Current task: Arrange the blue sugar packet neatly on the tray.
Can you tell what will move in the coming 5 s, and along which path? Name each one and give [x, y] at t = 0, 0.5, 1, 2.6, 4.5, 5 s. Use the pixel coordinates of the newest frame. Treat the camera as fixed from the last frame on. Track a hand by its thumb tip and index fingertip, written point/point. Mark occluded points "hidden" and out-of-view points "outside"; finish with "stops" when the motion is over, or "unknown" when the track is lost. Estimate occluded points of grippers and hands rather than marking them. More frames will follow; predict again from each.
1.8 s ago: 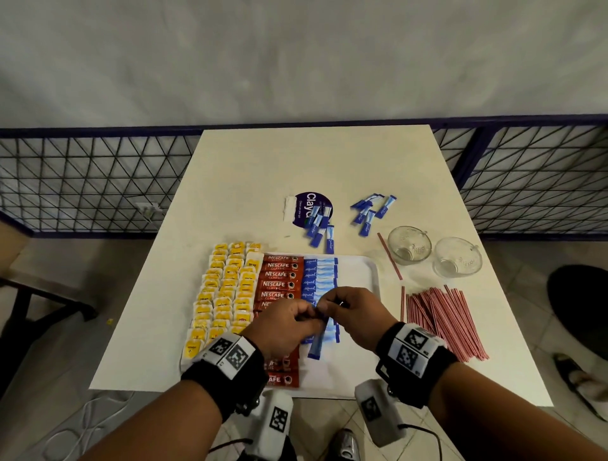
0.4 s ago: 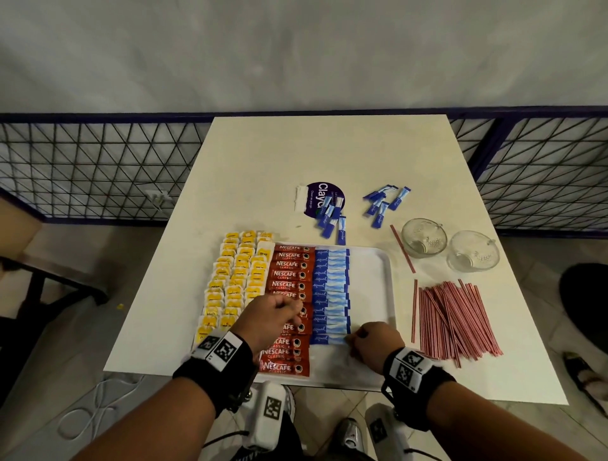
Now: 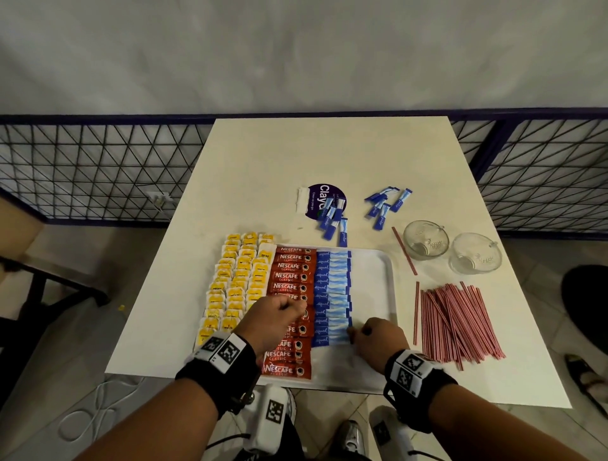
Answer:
blue sugar packet: hidden [315, 304] [323, 269] [332, 351] stops
left hand: [303, 299]/[304, 312] [294, 248]/[309, 277] [327, 285]/[328, 286] [239, 316]/[203, 306] unknown
right hand: [347, 326]/[362, 339] [316, 313]/[325, 318] [339, 281]/[333, 293] [351, 344]/[363, 356] unknown

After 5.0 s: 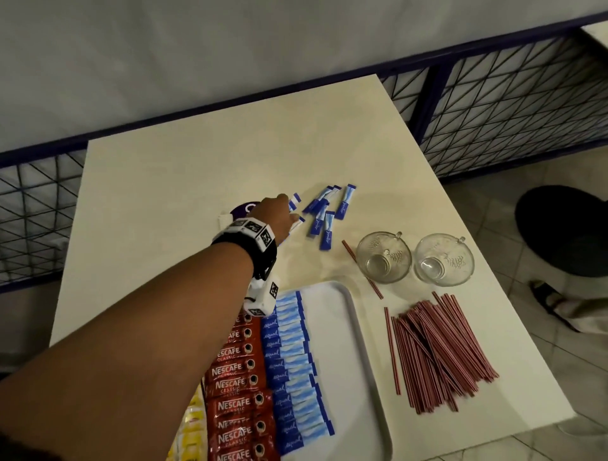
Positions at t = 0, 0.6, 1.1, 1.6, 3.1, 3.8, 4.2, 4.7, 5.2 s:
bunch of blue sugar packets: hidden hidden [293, 394] outside [243, 437] [230, 445] outside outside [251, 460]
blue sugar packet: hidden hidden hidden hidden [289, 431] [319, 452] outside outside outside

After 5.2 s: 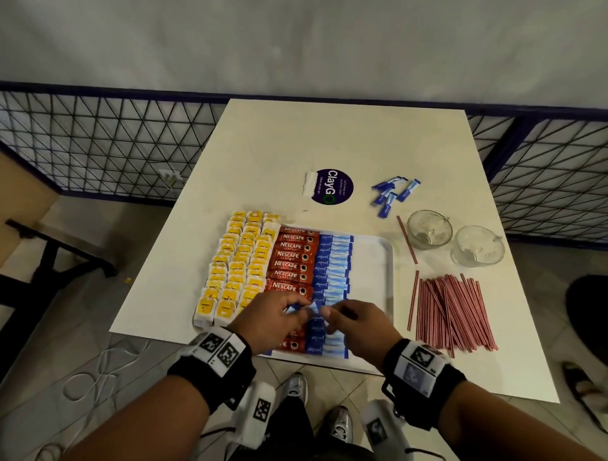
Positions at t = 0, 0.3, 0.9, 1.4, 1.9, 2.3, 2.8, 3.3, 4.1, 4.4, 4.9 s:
bunch of blue sugar packets: [295, 310] [288, 289] [261, 237] [256, 236] [270, 246] [281, 244] hidden hidden hidden hidden hidden
blue sugar packet: [314, 310] [329, 288] [340, 237] [337, 238] hidden hidden hidden hidden hidden hidden hidden
blue sugar packet: hidden hidden hidden hidden hidden [305, 225] [319, 251] [322, 242] [335, 244] [332, 235] hidden
left hand: [312, 308]/[315, 309] [310, 284]/[312, 289] [276, 236]/[274, 249] [270, 233]/[272, 242] [279, 208]/[288, 220] [291, 198]/[303, 207] [321, 223]/[322, 226] [308, 240]/[311, 241] [277, 236]/[279, 238] [275, 206]/[286, 219] [316, 203]/[324, 189]
right hand: [321, 306]/[326, 324] [342, 284]/[342, 294] [358, 239]/[353, 249] [351, 234]/[355, 255] [310, 215]/[318, 238] [309, 240]/[311, 244] [314, 243]/[318, 246] [333, 238]/[332, 245] [345, 243]/[354, 260] [339, 224]/[355, 255] [313, 225]/[305, 237]

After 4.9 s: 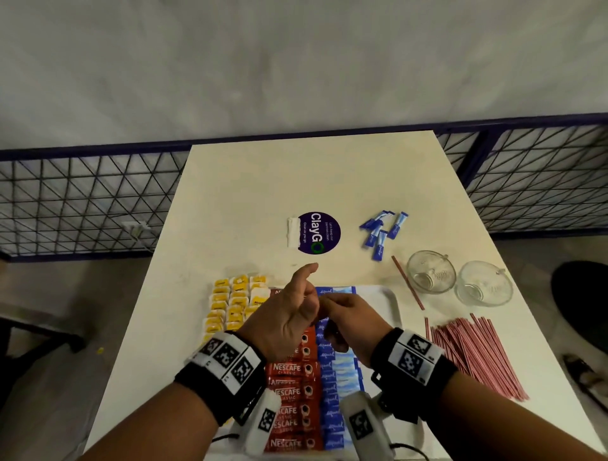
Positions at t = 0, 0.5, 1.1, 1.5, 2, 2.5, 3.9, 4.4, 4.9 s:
blue sugar packet: hidden [318, 303] [340, 310] [335, 306] [334, 304] hidden hidden hidden hidden
left hand: [317, 296]/[318, 259] [294, 309]/[297, 317] [218, 309]/[208, 307] [218, 319]/[200, 317] [216, 299]/[195, 291] unknown
right hand: [312, 302]/[305, 317] [337, 294]/[338, 311] [360, 308]/[360, 320] [346, 302]/[353, 320] [349, 297]/[369, 320] unknown

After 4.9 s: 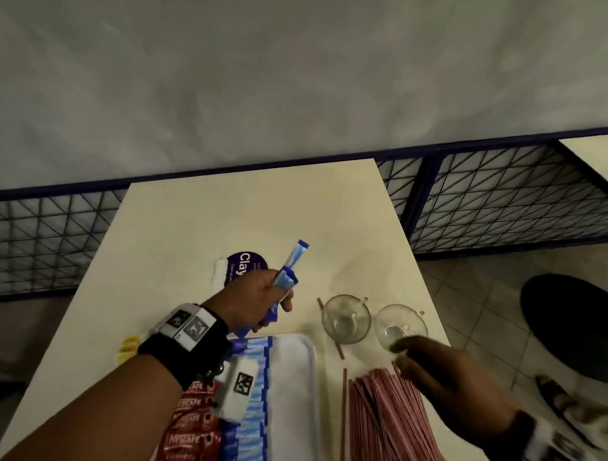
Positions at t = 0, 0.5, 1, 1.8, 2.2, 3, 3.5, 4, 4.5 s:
bunch of blue sugar packets: hidden [192, 327] [165, 346] [173, 355] [155, 363] [178, 383] [184, 365] [160, 378] [155, 383]
blue sugar packet: hidden [242, 317] [209, 339] [220, 363] [246, 379] hidden hidden hidden hidden
blue sugar packet: hidden hidden hidden hidden hidden [203, 378] [223, 366] [243, 389] [241, 386]

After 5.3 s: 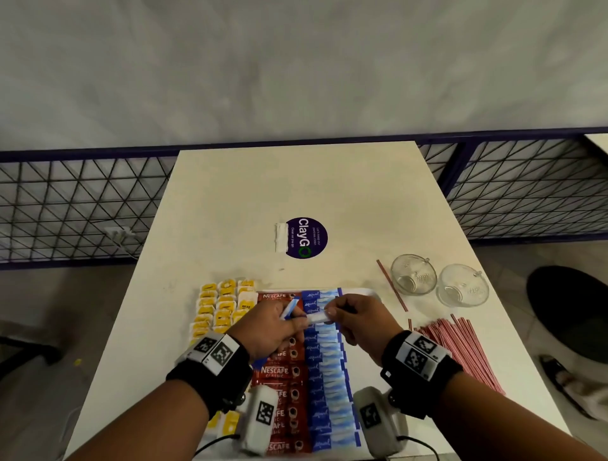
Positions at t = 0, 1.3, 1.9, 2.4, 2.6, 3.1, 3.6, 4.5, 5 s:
bunch of blue sugar packets: [289, 310] [254, 348] [279, 314] [269, 326] [259, 334] [252, 343] hidden hidden hidden
blue sugar packet: [316, 317] [320, 340] hidden hidden hidden hidden hidden hidden hidden
blue sugar packet: hidden hidden [310, 315] [343, 346] [331, 351] [325, 347] hidden hidden hidden
blue sugar packet: hidden hidden hidden hidden hidden hidden [302, 333] [336, 353] [325, 357]
left hand: [307, 317]/[305, 327] [265, 296]/[285, 319] [291, 313]/[288, 332] [283, 323]/[288, 315] [272, 331]/[277, 324] [267, 338]/[271, 339] [306, 335]/[311, 328] [260, 326]/[260, 322] [203, 349]/[181, 340]
right hand: [328, 309]/[328, 315] [310, 310]/[319, 323] [324, 305]/[326, 317] [365, 349]/[364, 343] [353, 351]/[351, 348] [337, 340]/[350, 345] [323, 321]/[324, 333] [358, 355]/[360, 350] [337, 355]/[347, 358]

